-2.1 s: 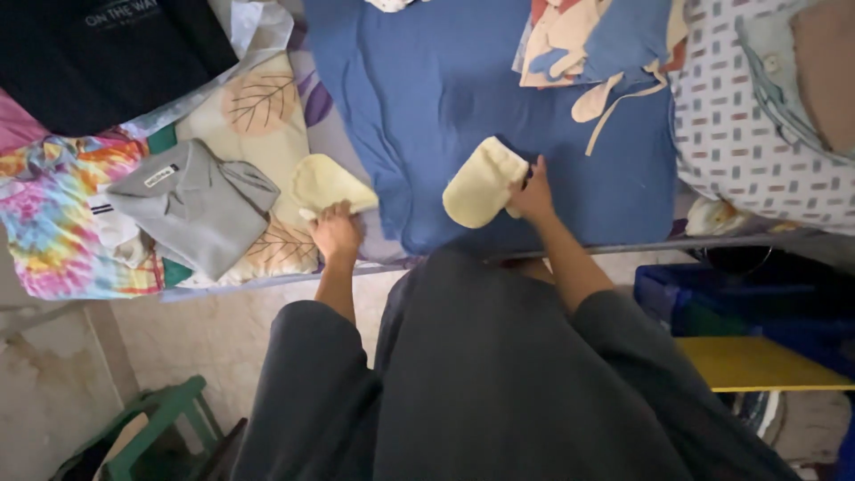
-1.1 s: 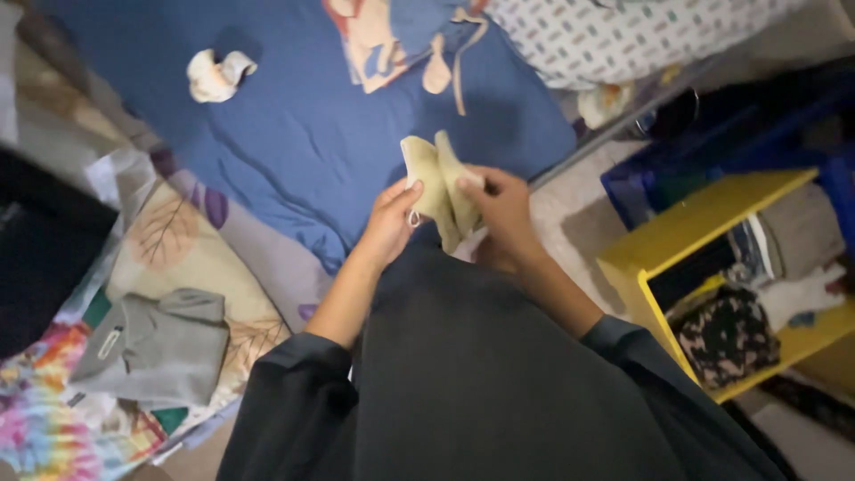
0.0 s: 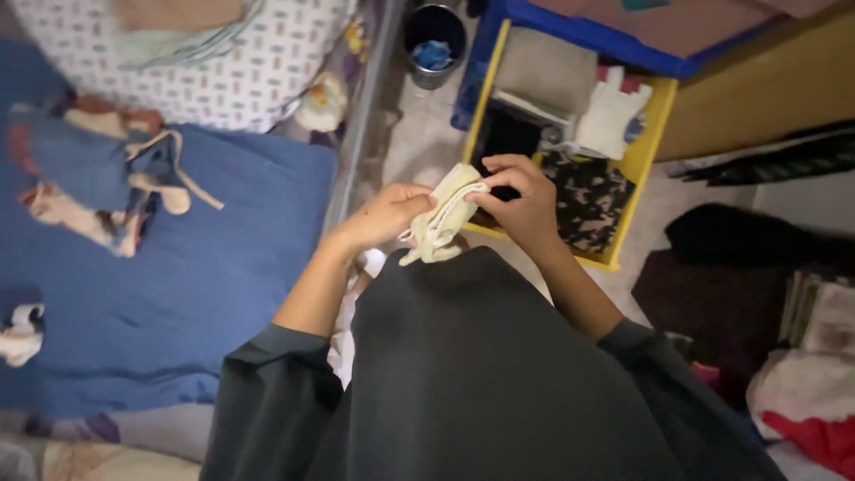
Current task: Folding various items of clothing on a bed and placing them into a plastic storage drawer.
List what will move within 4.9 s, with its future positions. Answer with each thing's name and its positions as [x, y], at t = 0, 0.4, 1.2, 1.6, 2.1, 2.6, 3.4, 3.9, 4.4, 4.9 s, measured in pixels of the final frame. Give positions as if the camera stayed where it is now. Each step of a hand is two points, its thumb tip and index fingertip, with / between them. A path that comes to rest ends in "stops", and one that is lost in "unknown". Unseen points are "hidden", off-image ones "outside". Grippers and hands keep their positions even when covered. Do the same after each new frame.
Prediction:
pale yellow baby mittens: [442, 211] [477, 249] [514, 234] [534, 236] [594, 88] [580, 59] [570, 73] [576, 135] stops
pale yellow baby booties: [454, 218] [486, 255] [519, 232] [543, 230] [596, 86] [586, 58] [574, 74] [580, 132] stops
left hand: [432, 199]/[450, 207] [485, 236]/[488, 247] [494, 229]/[502, 227] [517, 243]/[523, 227] [571, 85]/[589, 77] [567, 103]/[581, 82] [568, 108]/[581, 75] [474, 226]/[463, 199] [309, 347]/[277, 342] [207, 369]/[188, 382]
right hand: [472, 192]/[488, 181] [504, 238]/[528, 235] [580, 206]/[587, 203] [568, 249]/[568, 233] [645, 115]/[638, 89] [588, 76]/[605, 48] [596, 74]/[613, 56] [463, 238]/[462, 208] [333, 326]/[319, 300] [228, 311]/[223, 287]

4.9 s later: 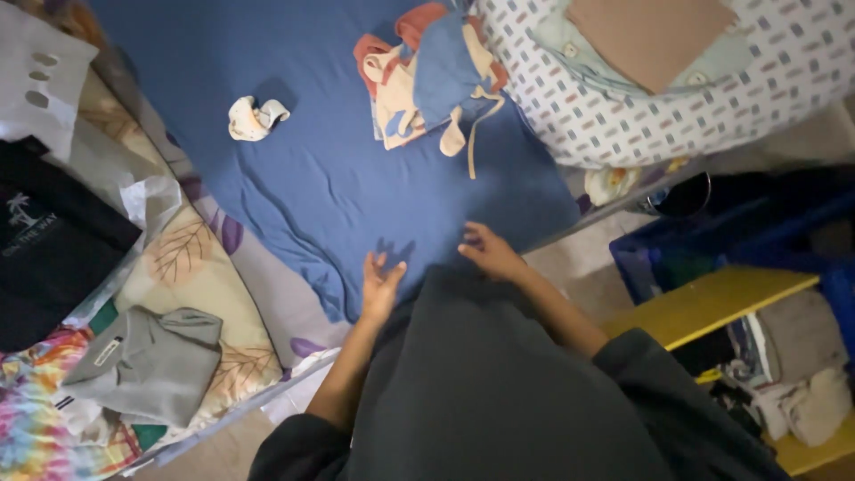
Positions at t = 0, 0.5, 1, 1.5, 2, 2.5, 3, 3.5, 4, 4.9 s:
pile of blue, cream and rust baby clothes: [430, 76] [414, 79] [405, 68] [422, 186] [447, 195] [452, 212] [452, 212] [452, 212] [452, 212] [414, 201]
blue baby bonnet with cream ears: [448, 67] [424, 65] [412, 51] [438, 186] [466, 194] [459, 221] [459, 221] [459, 221] [459, 221] [410, 215]
left hand: [401, 265]/[368, 252] [395, 137]/[394, 141] [380, 103]/[373, 106] [398, 223]/[392, 224] [466, 241]/[448, 194] [519, 316]/[526, 270] [599, 418]/[644, 402] [601, 423]/[639, 410] [588, 378]/[612, 352] [372, 242]/[380, 241]
right hand: [461, 248]/[467, 224] [472, 76]/[471, 88] [453, 63]/[464, 55] [477, 190]/[475, 197] [504, 233]/[504, 236] [555, 321]/[549, 315] [695, 427]/outside [664, 415]/[731, 453] [649, 382]/[717, 406] [404, 240]/[415, 203]

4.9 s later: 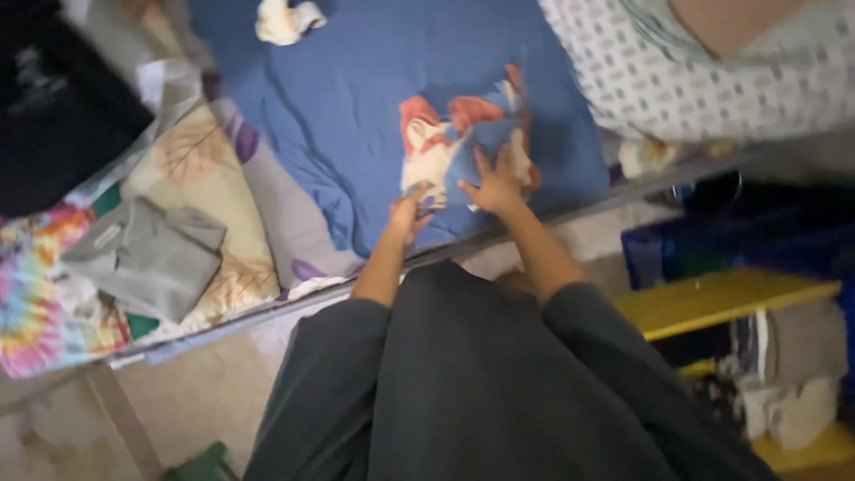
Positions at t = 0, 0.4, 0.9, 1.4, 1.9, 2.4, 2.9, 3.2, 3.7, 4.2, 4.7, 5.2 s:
pile of blue, cream and rust baby clothes: [465, 150] [477, 145] [471, 159] [502, 188] [502, 188] [502, 188] [502, 188] [502, 188] [502, 188] [453, 165] [449, 170] [382, 162]
translucent white plastic bag: outside outside outside outside outside outside outside outside [398, 79] [215, 70] stops
blue baby bonnet with cream ears: [478, 158] [482, 158] [463, 181] hidden hidden hidden [482, 191] [482, 191] [473, 182] [466, 176] [467, 180] [404, 187]
left hand: [424, 184]/[428, 186] [431, 199]/[431, 195] [410, 232]/[399, 215] [232, 189]/[227, 182] [147, 98]/[173, 80] outside outside [382, 42]/[393, 58] [373, 35]/[356, 28] [333, 112]/[304, 81] [422, 187]/[416, 185] [367, 184]/[350, 170]
right hand: [459, 187]/[478, 147] [456, 197]/[460, 157] [408, 220]/[418, 174] [245, 126]/[243, 81] outside outside outside [638, 42]/[631, 53] [473, 250]/[459, 227] [499, 164]/[501, 150] [474, 163]/[483, 144] [429, 174]/[445, 127]

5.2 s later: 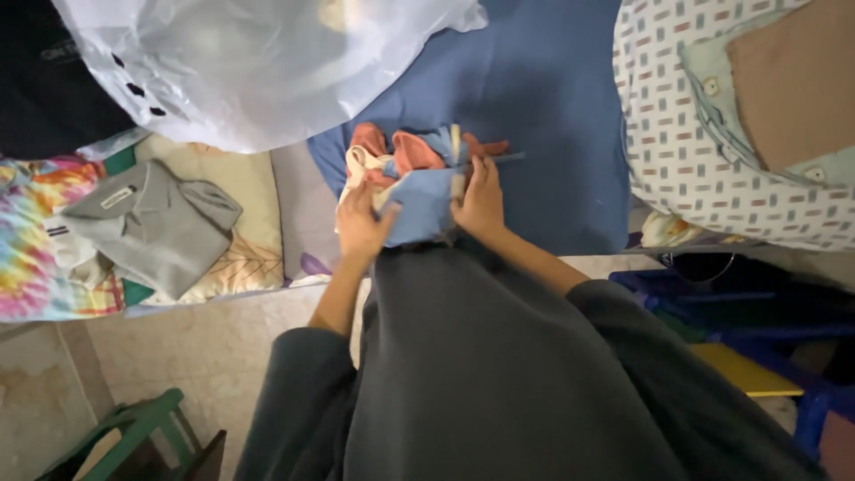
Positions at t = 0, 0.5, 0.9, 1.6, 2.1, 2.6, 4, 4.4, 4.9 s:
blue baby bonnet with cream ears: [421, 207] [438, 197] [418, 184] [406, 186] [438, 162] [461, 170] [631, 33] [514, 150] [527, 153]
left hand: [385, 196]/[371, 178] [416, 216]/[396, 191] [362, 173]/[363, 174] [394, 156]/[402, 136] [396, 178]/[386, 188] [410, 160]/[407, 116] [576, 29]/[587, 7] [496, 140]/[491, 145] [491, 202]/[486, 177]
right hand: [449, 200]/[478, 157] [454, 181]/[461, 173] [498, 218]/[507, 197] [442, 178]/[447, 137] [473, 140]/[458, 139] [518, 150]/[501, 139] [643, 52]/[636, 15] [519, 151]/[524, 161] [552, 142]/[566, 138]

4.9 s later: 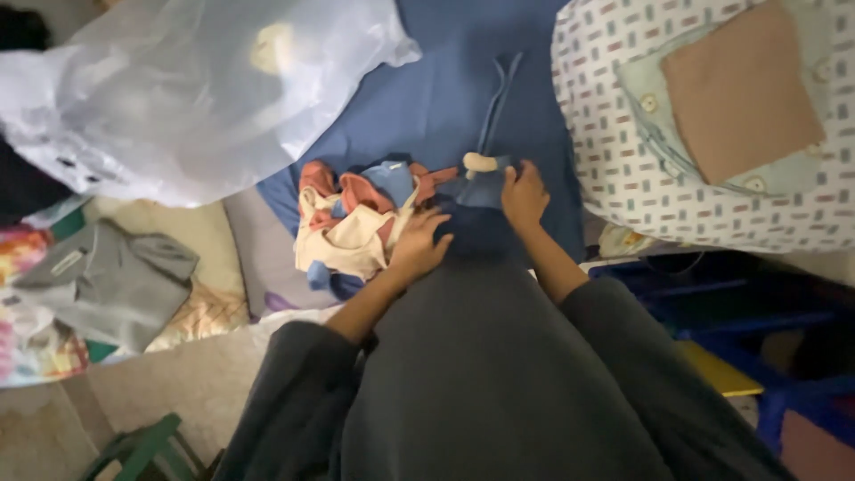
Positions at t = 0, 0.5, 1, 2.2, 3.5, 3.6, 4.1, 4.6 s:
blue baby bonnet with cream ears: [484, 184] [497, 203] stops
cream baby bonnet with blue ears: [354, 243] [346, 296] [372, 295] [341, 261] [391, 308] [391, 316] [399, 318] [409, 332]
left hand: [450, 238]/[443, 212] [350, 265]/[334, 247] [346, 246]/[336, 224] [305, 215]/[315, 231] [367, 254]/[376, 244] [371, 247]/[384, 239] [385, 236]/[378, 237] [421, 282]/[392, 253]
right hand: [510, 168]/[524, 161] [370, 248]/[360, 225] [436, 196]/[421, 204] [347, 197]/[353, 190] [439, 258]/[455, 241] [444, 266]/[458, 244] [451, 230]/[482, 214] [429, 298]/[430, 286]

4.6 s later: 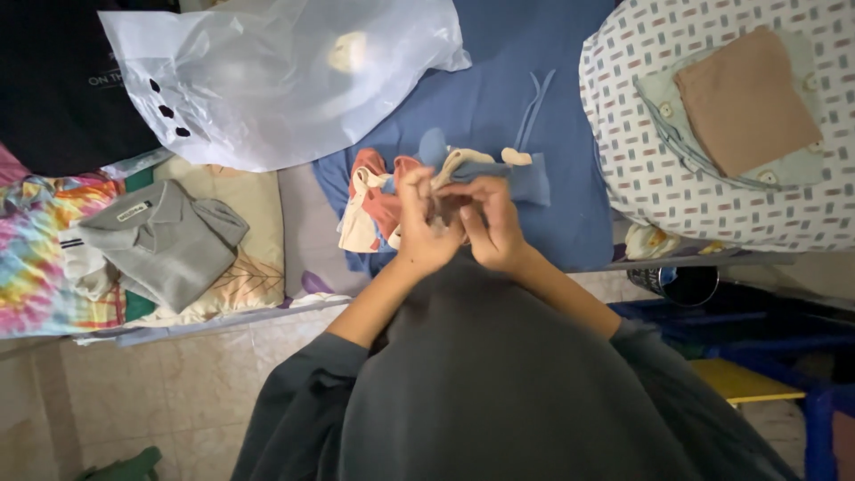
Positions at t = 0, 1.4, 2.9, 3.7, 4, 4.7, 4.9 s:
cream baby bonnet with blue ears: [457, 180] [522, 153] hidden [535, 137] stops
rust red baby bonnet with cream ears: [383, 207] [383, 207] [477, 117] [433, 113] [469, 141] [490, 152] [491, 155]
left hand: [454, 209]/[431, 172] [466, 217]/[449, 191] [378, 140]/[393, 126] [424, 80]/[436, 83] [438, 164]/[449, 124] [428, 182]/[424, 160] [407, 169]/[422, 148]
right hand: [464, 206]/[467, 190] [545, 171]/[565, 155] [543, 97]/[506, 87] [438, 125]/[455, 77] [489, 99]/[464, 85] [541, 87]/[518, 92] [521, 101]/[507, 102]

